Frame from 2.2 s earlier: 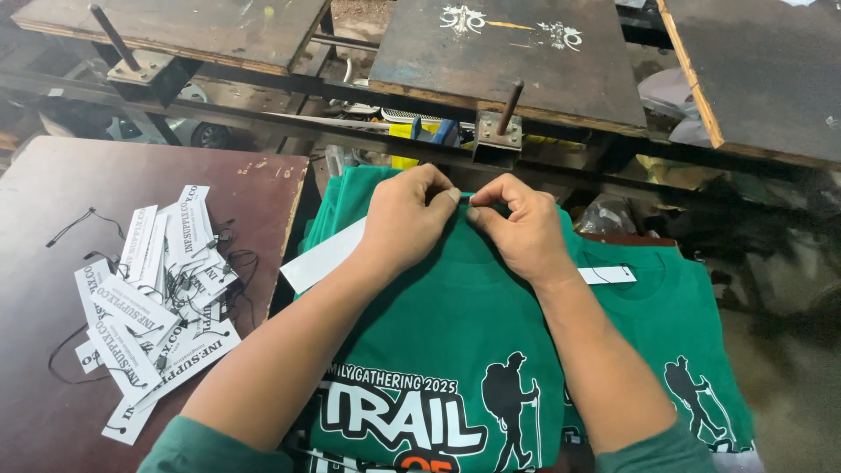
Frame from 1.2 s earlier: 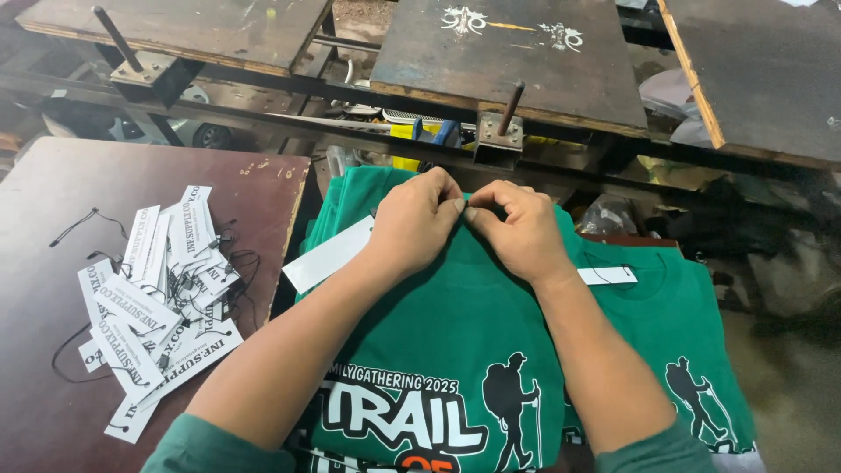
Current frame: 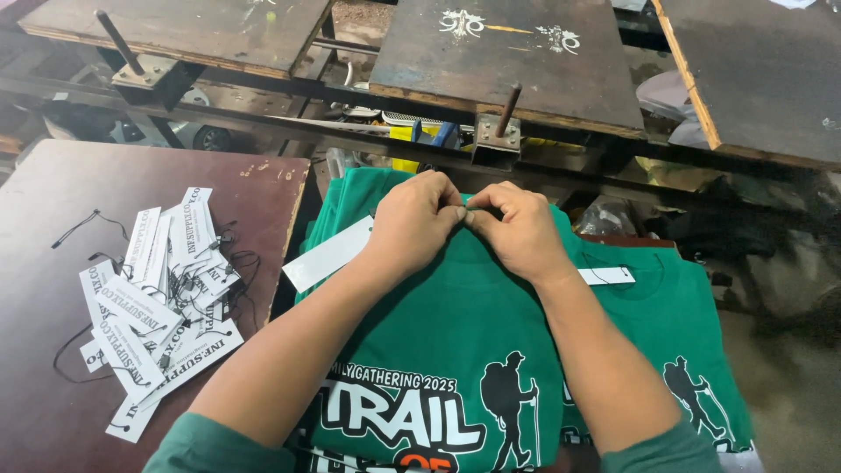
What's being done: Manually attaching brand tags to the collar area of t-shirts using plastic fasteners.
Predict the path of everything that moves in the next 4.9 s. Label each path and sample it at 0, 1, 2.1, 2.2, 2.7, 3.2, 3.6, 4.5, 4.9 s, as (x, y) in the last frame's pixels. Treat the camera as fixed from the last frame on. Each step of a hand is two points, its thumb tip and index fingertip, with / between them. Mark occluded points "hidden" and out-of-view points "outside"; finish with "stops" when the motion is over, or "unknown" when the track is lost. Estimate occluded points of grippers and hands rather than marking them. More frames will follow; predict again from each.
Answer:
left hand: (455, 209)/(455, 210) (452, 191)/(451, 198) (452, 190)/(450, 198) (453, 188)/(455, 198) (448, 192)/(451, 193) (451, 192)/(454, 200) (451, 192)/(456, 197) (455, 198)/(457, 206) (452, 192)/(458, 204)

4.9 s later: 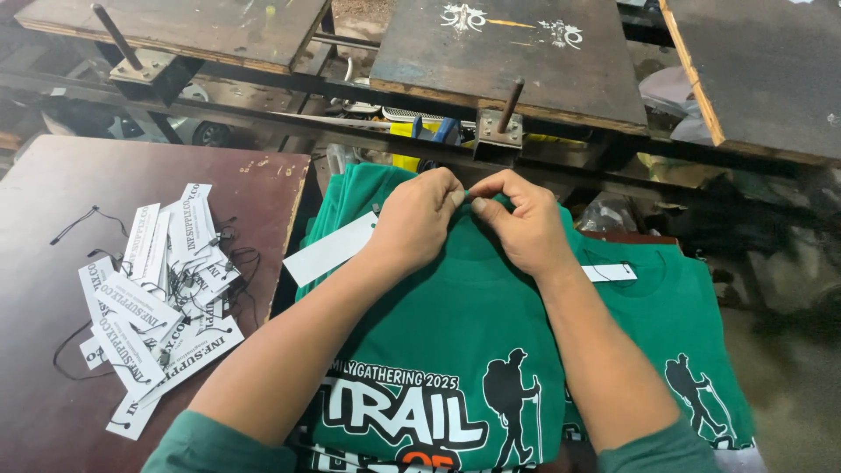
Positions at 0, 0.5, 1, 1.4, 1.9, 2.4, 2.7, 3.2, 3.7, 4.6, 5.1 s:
right hand: (472, 198)/(469, 194) (471, 200)/(470, 201) (465, 206)/(467, 201) (472, 202)/(470, 201) (467, 197)/(480, 208) (474, 204)/(479, 215) (468, 201)/(475, 210) (462, 201)/(472, 210) (464, 197)/(471, 211) (473, 198)/(475, 204) (484, 191)/(480, 208)

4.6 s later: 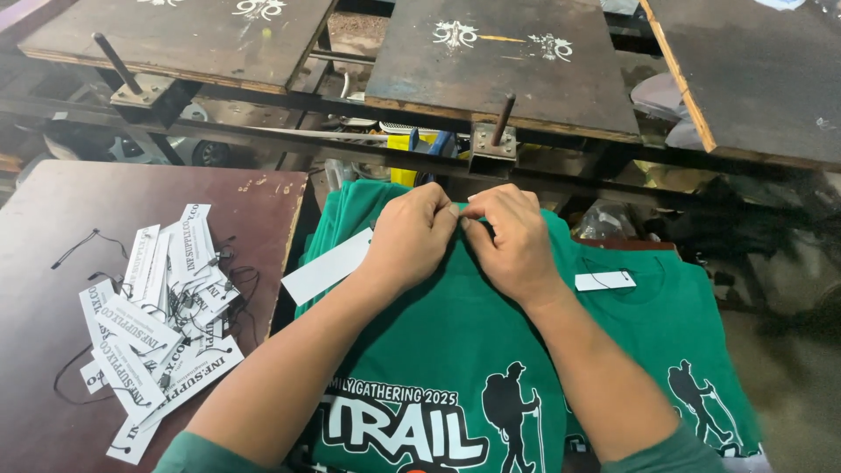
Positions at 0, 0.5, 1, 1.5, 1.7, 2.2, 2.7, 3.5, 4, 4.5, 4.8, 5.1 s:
left hand: (448, 205)/(447, 222) (447, 205)/(447, 221) (450, 205)/(453, 216) (445, 209)/(450, 209) stops

